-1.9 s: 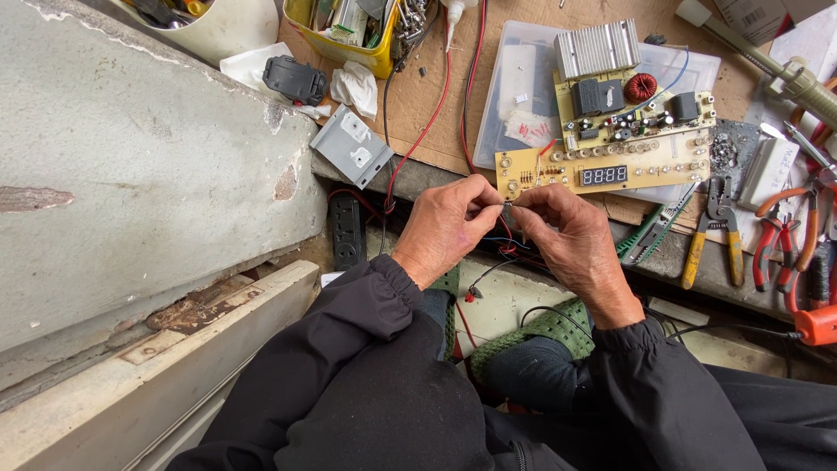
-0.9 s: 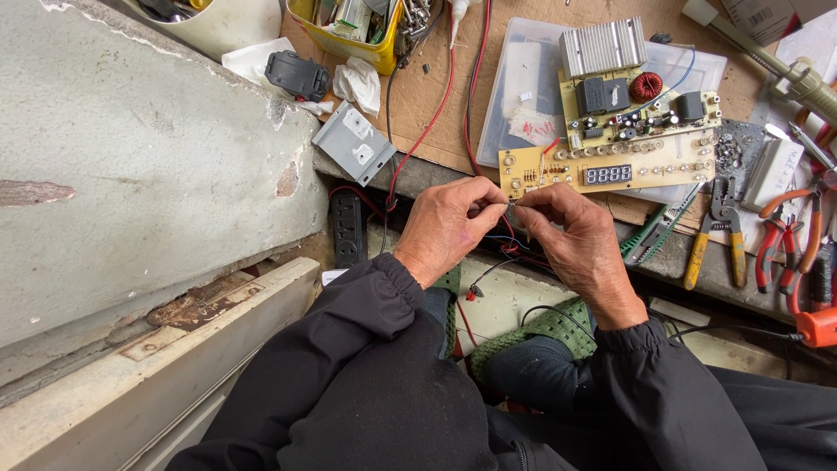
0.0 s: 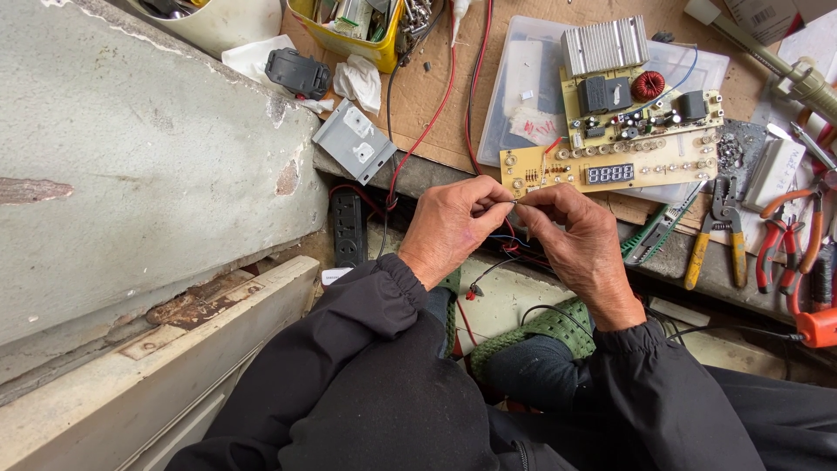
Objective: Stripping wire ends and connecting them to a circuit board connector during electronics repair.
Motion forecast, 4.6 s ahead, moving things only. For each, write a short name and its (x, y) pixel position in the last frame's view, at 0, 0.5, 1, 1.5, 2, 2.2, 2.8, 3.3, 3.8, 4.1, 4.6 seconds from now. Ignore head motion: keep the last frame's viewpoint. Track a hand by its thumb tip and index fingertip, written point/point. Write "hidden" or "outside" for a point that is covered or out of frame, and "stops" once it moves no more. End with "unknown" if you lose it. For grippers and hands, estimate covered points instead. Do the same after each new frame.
right hand: (518, 210)/(523, 207) (520, 209)/(523, 205) (517, 210)/(520, 205) (520, 207)/(523, 205) (522, 206)/(519, 200) (534, 205)/(524, 198) (533, 199)/(528, 208) (530, 208)/(530, 211) (527, 219)/(529, 212) (523, 215)/(527, 209) (519, 213)/(523, 210)

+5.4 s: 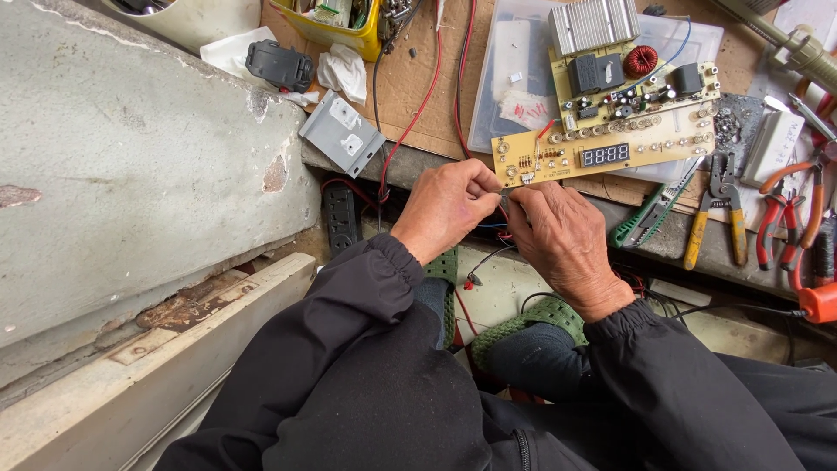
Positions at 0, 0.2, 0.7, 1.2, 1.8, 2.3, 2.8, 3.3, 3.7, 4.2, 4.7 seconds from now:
thin red, black and blue lead wires: (502, 229) (502, 229) (503, 230) (501, 229) (492, 228) (488, 226) (486, 225) (485, 225) (484, 224) (486, 226) (477, 223)
left hand: (493, 201)/(495, 195) (492, 200)/(494, 196) (492, 204)/(494, 200) (495, 206)/(494, 199) (485, 209)/(488, 200) (486, 215)/(489, 205) (483, 213)/(481, 204) (481, 216)/(481, 206) (481, 216)/(482, 208) (482, 218)/(483, 212) (459, 250)/(456, 251)
right hand: (514, 194)/(516, 198) (513, 193)/(516, 197) (512, 195)/(515, 200) (512, 198)/(513, 198) (524, 205)/(524, 203) (510, 199)/(511, 200) (508, 196)/(498, 206) (502, 197)/(493, 206) (505, 197)/(494, 205) (494, 201)/(494, 210) (498, 199)/(497, 211)

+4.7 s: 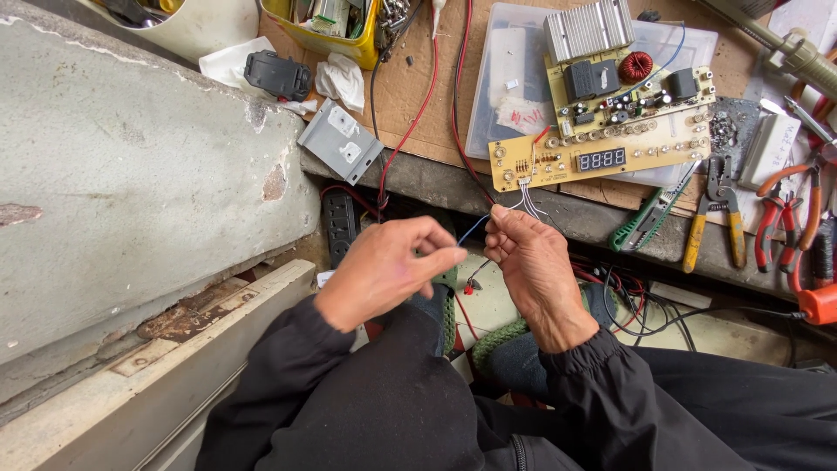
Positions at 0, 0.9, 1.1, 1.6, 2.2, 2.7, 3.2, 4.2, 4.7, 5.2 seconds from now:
thin red, black and blue lead wires: (473, 229) (498, 250) (498, 255) (488, 259) (487, 264) (490, 264) (489, 266) (489, 269) (487, 268) (510, 259)
left hand: (455, 257)/(452, 257) (506, 192)/(503, 199) (499, 184)/(499, 191) (496, 210)/(500, 218) (501, 222)/(508, 225) (500, 218)/(508, 230) (499, 216)/(507, 230) (493, 211)/(505, 225) (503, 230)/(507, 229) (524, 229)/(521, 231)
right hand: (494, 205)/(494, 217) (510, 233)/(512, 236) (513, 226)/(511, 229) (525, 223)/(503, 229) (518, 253)/(511, 239) (512, 253)/(511, 245) (510, 251)/(515, 246) (513, 249)/(521, 244) (513, 253)/(521, 244) (528, 261)/(526, 253)

